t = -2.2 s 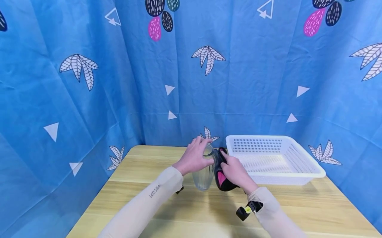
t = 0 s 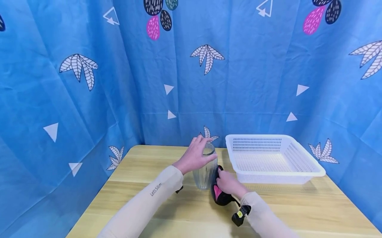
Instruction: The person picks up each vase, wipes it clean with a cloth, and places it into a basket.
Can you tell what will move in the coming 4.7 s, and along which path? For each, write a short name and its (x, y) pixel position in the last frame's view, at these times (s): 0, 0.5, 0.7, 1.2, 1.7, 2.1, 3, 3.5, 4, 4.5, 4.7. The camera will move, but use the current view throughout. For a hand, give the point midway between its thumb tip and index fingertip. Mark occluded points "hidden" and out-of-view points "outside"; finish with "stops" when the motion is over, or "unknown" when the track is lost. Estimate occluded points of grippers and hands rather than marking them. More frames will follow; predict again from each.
dark gray and pink cleaning cloth: (219, 187) (221, 179) (222, 170) (221, 173) (220, 186) (221, 171) (219, 188) (221, 175) (222, 167) (219, 188) (221, 183)
right hand: (216, 173) (217, 164) (220, 155) (218, 160) (215, 172) (219, 155) (216, 173) (218, 160) (220, 152) (216, 173) (217, 168)

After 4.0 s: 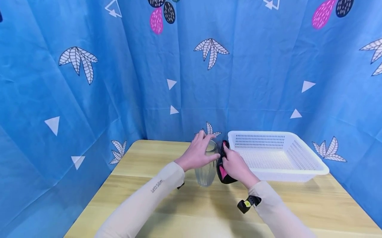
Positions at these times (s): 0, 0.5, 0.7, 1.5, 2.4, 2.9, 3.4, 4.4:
dark gray and pink cleaning cloth: (223, 164) (220, 184) (222, 179) (223, 163) (224, 166) (222, 164) (220, 184) (223, 163)
right hand: (222, 149) (217, 170) (218, 165) (221, 150) (221, 151) (220, 151) (217, 171) (219, 150)

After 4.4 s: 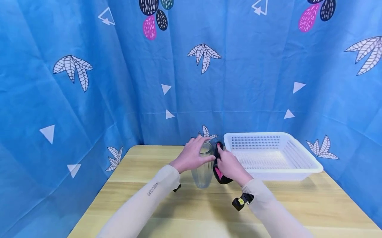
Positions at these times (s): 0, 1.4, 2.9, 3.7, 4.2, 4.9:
dark gray and pink cleaning cloth: (220, 165) (220, 161) (218, 166) (218, 179) (219, 162) (217, 186)
right hand: (215, 151) (217, 148) (216, 152) (214, 164) (215, 149) (213, 173)

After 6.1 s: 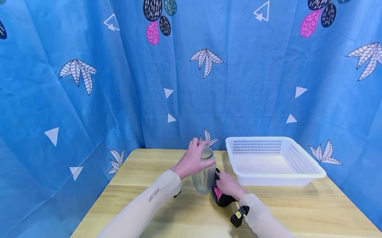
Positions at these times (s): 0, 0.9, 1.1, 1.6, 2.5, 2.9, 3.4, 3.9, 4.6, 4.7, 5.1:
dark gray and pink cleaning cloth: (219, 189) (220, 168) (220, 176) (220, 187) (220, 178) (220, 187) (221, 160) (220, 177) (221, 174) (221, 167) (221, 163)
right hand: (213, 179) (216, 154) (216, 163) (215, 175) (217, 165) (215, 175) (218, 148) (216, 165) (217, 160) (218, 152) (217, 151)

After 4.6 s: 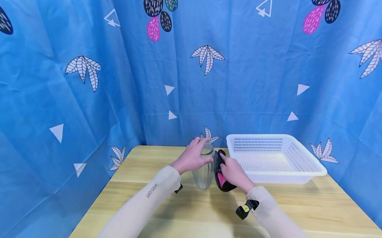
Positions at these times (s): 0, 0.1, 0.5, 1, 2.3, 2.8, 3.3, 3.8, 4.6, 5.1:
dark gray and pink cleaning cloth: (221, 172) (222, 164) (222, 161) (218, 187) (218, 176) (218, 185) (221, 183) (225, 185) stops
left hand: (209, 149) (209, 149) (212, 147) (210, 148) (209, 147) (209, 148) (209, 148) (208, 149) (208, 150) (201, 150)
right hand: (218, 158) (219, 150) (218, 148) (214, 173) (214, 164) (214, 174) (221, 165) (258, 152) (301, 154) (306, 156)

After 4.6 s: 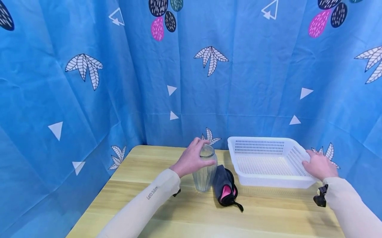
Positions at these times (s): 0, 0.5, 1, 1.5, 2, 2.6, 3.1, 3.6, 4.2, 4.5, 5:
clear ribbed glass vase: (205, 169) (206, 169) (206, 169) (210, 165) (228, 145) (255, 140) (272, 148) (275, 154) (273, 165) (272, 165) hidden
left hand: (211, 152) (204, 152) (202, 161) (208, 156) (228, 139) (261, 133) (279, 142) (280, 152) (274, 162) (273, 162) unknown

